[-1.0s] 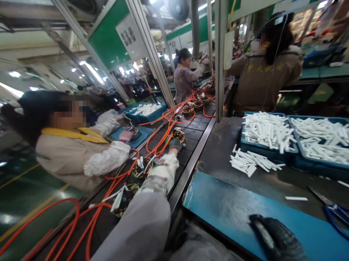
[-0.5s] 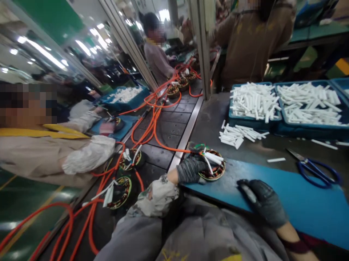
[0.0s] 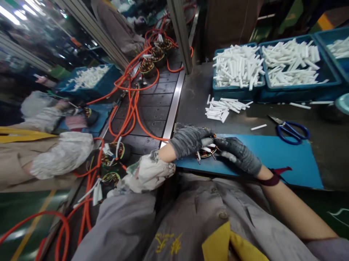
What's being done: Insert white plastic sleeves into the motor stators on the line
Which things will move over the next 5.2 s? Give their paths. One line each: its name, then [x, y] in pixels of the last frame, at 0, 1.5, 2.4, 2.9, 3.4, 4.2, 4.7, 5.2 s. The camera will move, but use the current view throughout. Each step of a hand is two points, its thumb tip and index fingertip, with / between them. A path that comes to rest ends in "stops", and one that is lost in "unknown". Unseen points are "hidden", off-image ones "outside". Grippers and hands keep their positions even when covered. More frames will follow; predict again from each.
copper-wound stator with orange cable: [206, 147] [203, 144] [204, 147] [206, 143] [204, 142] [198, 137] stops
left hand: [211, 140]/[212, 136] [209, 135]/[209, 117] [202, 147]/[211, 141] [212, 135]/[213, 128] [203, 157]/[207, 147] [209, 149]/[204, 139] [209, 150]/[204, 139] [206, 149]/[205, 136]
right hand: [221, 153]/[213, 141] [225, 150]/[222, 144] [205, 147]/[206, 149] [225, 148]/[225, 142] unknown

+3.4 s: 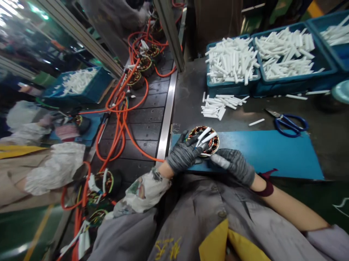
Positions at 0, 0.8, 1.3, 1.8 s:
copper-wound stator with orange cable: [203, 142] [197, 137] stops
left hand: [203, 157]/[207, 147] [209, 149]/[203, 139] [209, 150]/[203, 139] [206, 149]/[204, 135]

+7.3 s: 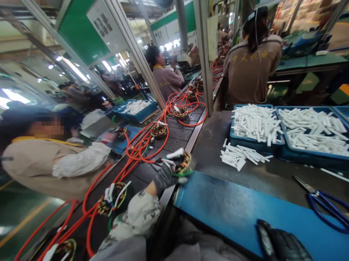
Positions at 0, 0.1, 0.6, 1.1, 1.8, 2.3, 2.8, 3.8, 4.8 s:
copper-wound stator with orange cable: hidden hidden [203, 187] [202, 190] [204, 189] [206, 194] [204, 195] [208, 198] [203, 183]

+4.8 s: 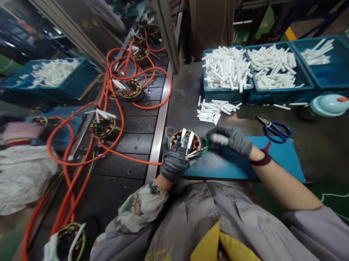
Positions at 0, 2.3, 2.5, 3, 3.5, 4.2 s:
handful of white plastic sleeves: hidden hidden [269, 109] [247, 125] stops
left hand: [194, 157]/[189, 136] [182, 151]/[185, 148] [183, 151]/[185, 148] [183, 154]/[186, 149] [185, 154]/[189, 149] [185, 154]/[190, 148]

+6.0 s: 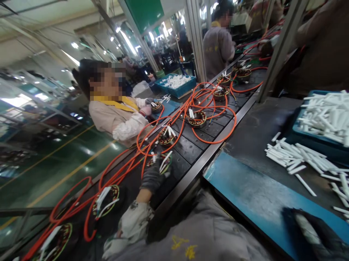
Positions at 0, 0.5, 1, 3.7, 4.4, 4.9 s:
copper-wound stator with orange cable: [160, 162] [177, 154] stops
copper-wound stator with orange cable: [196, 117] [198, 126] [200, 135] [249, 184] [250, 188] [251, 187]

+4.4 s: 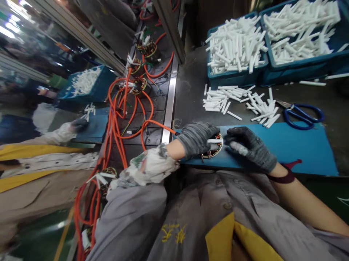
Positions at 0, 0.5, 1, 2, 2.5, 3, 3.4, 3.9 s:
copper-wound stator with orange cable: [210, 143] [208, 143] [209, 143] [203, 131] [208, 132] [208, 127] stops
left hand: [217, 146]/[217, 133] [207, 148]/[212, 141] [208, 142]/[214, 138] [189, 139]/[197, 133] [200, 148]/[208, 139] [213, 143]/[212, 133] stops
right hand: [231, 143]/[229, 131] [210, 154]/[208, 144] [214, 146]/[210, 143] [206, 151]/[211, 139] [219, 144]/[218, 149] [252, 118]/[251, 116] [239, 132]/[238, 129] [227, 138]/[224, 137]

